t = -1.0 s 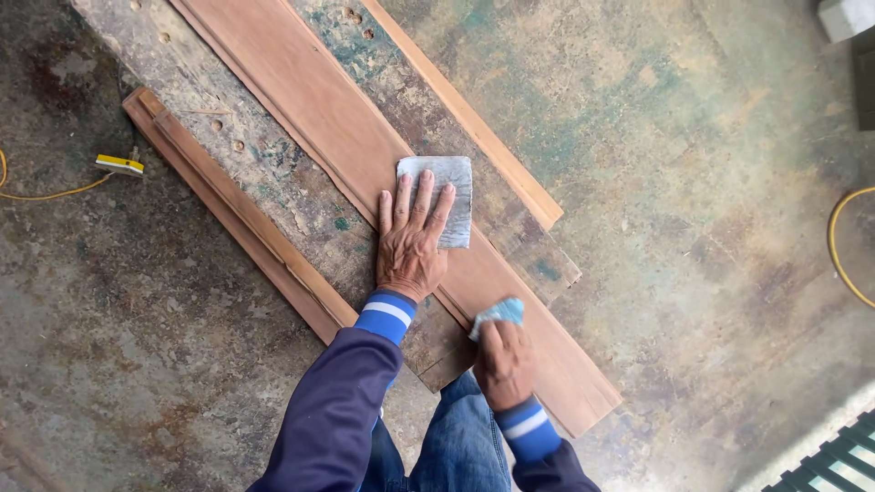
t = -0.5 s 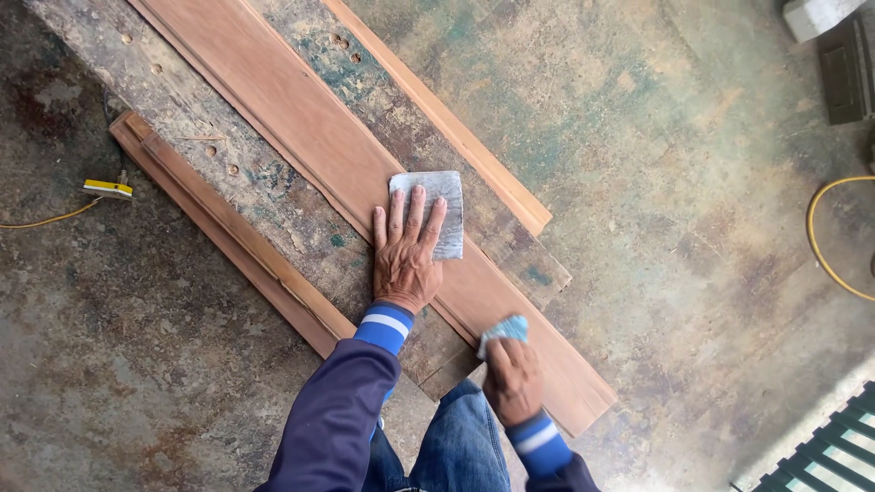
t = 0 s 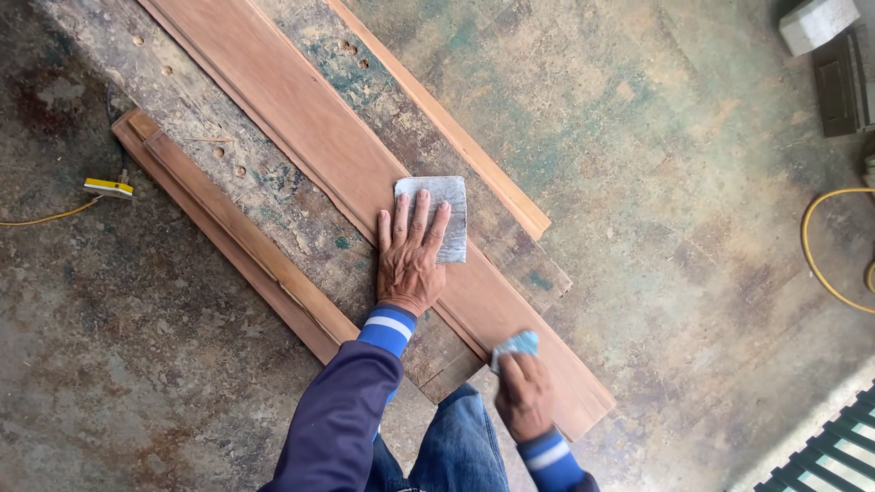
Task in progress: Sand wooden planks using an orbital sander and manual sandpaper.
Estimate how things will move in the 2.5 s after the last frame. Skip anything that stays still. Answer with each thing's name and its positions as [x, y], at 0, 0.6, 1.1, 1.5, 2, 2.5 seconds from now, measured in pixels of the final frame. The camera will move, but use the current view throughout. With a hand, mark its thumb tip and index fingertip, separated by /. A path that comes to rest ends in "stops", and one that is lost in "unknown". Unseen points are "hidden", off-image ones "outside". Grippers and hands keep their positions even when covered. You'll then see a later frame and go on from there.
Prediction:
folded blue sandpaper: [515, 348] [525, 356] [569, 414] [521, 367] [535, 380] [453, 295]
left hand: [436, 247]/[444, 203] [433, 246]/[445, 202] [434, 250]/[444, 203] [428, 247]/[446, 203] [430, 246]/[442, 202] [420, 248]/[426, 203]
right hand: [507, 372]/[501, 356] [513, 379]/[508, 363] [552, 430]/[550, 409] [509, 403]/[510, 377] [524, 411]/[524, 390] [450, 342]/[447, 321]

